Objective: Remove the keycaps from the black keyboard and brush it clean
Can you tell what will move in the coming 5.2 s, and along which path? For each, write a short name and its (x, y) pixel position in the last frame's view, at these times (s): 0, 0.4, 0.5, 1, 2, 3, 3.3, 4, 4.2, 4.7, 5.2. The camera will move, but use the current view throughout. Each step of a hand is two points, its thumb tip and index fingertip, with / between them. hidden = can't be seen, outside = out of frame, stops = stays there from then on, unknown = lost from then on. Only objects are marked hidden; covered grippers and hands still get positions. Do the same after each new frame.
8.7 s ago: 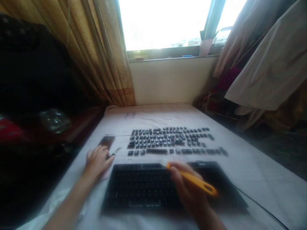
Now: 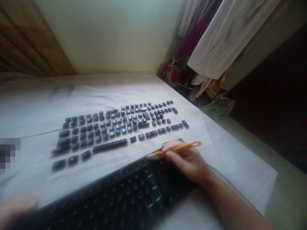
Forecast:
small brush with orange handle: (176, 149) (182, 143) (176, 142) (178, 141) (160, 143) (156, 147) (155, 147) (158, 147) (155, 149) (156, 148) (158, 146)
right hand: (167, 151)/(164, 151) (169, 144)/(166, 144) (168, 142)/(164, 142) (170, 142)/(167, 142) (153, 143)/(156, 152) (150, 145)/(154, 154) (150, 145)/(152, 154) (150, 146)/(152, 155) (149, 146)/(151, 155) (151, 145)/(152, 154) (152, 144)/(154, 153)

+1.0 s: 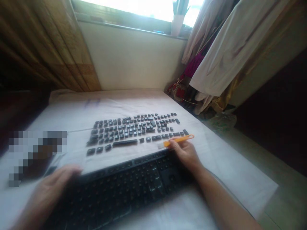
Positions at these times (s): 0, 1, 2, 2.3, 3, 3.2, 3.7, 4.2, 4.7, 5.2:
small brush with orange handle: (176, 141) (162, 142) (159, 144) (159, 144) (161, 144) (159, 145) (160, 145) stops
left hand: (76, 169)/(78, 172) (48, 154)/(68, 156) stops
right hand: (170, 140)/(168, 142) (157, 141)/(160, 148) (155, 142)/(157, 150) (155, 142)/(156, 150) (155, 142)/(156, 150) (155, 143)/(156, 150) (156, 142)/(156, 150) stops

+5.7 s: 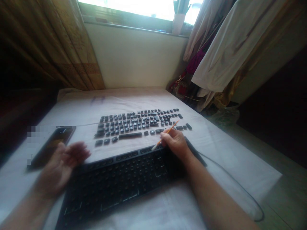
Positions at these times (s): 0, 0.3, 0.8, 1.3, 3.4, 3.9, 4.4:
small brush with orange handle: (166, 135) (164, 136) (163, 136) (161, 137) (159, 138) (159, 138) (162, 136)
left hand: (62, 143)/(80, 145) (61, 143)/(79, 146) (63, 143)/(80, 145) (63, 142)/(81, 145) (70, 139)/(84, 147) unknown
right hand: (161, 133)/(162, 139) (159, 134)/(161, 140) (157, 135)/(159, 141) (155, 137)/(158, 142) (151, 139)/(155, 149) (151, 140)/(150, 142) (153, 141)/(155, 141)

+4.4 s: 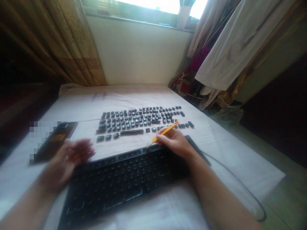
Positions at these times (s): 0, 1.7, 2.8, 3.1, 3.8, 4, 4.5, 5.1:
small brush with orange handle: (164, 133) (162, 136) (158, 139) (158, 138) (165, 131) (168, 129) (167, 126) (165, 130)
left hand: (74, 140)/(86, 143) (74, 136)/(86, 143) (73, 140)/(87, 143) (73, 140)/(87, 143) (74, 137)/(87, 143) (76, 140)/(90, 144) (68, 141)/(84, 146) (61, 147)/(81, 151)
right hand: (155, 137)/(157, 138) (154, 139)/(156, 140) (150, 143)/(154, 144) (150, 142)/(154, 145) (158, 130)/(159, 137) (160, 127)/(160, 133) (161, 123)/(159, 122) (158, 128)/(158, 134)

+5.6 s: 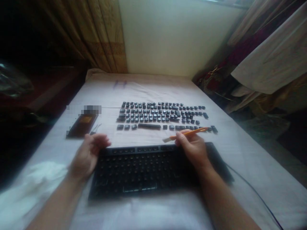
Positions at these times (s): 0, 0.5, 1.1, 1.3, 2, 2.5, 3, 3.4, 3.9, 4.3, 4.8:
small brush with orange handle: (185, 134) (177, 140) (172, 143) (175, 141) (180, 141) (173, 145) (173, 147) (178, 145) (177, 145) (173, 148) (169, 148)
left hand: (89, 132)/(102, 138) (94, 134)/(106, 137) (94, 134)/(106, 138) (95, 134)/(106, 138) (94, 135)/(104, 140) (95, 132)/(104, 140) stops
right hand: (176, 132)/(178, 139) (167, 140)/(167, 143) (164, 141)/(160, 144) (167, 140)/(162, 140) (170, 140)/(166, 139) (164, 144)/(159, 145) (165, 145)/(158, 147) (168, 143)/(163, 146) (167, 144)/(163, 143) (165, 146)/(163, 148) (163, 147)/(160, 147)

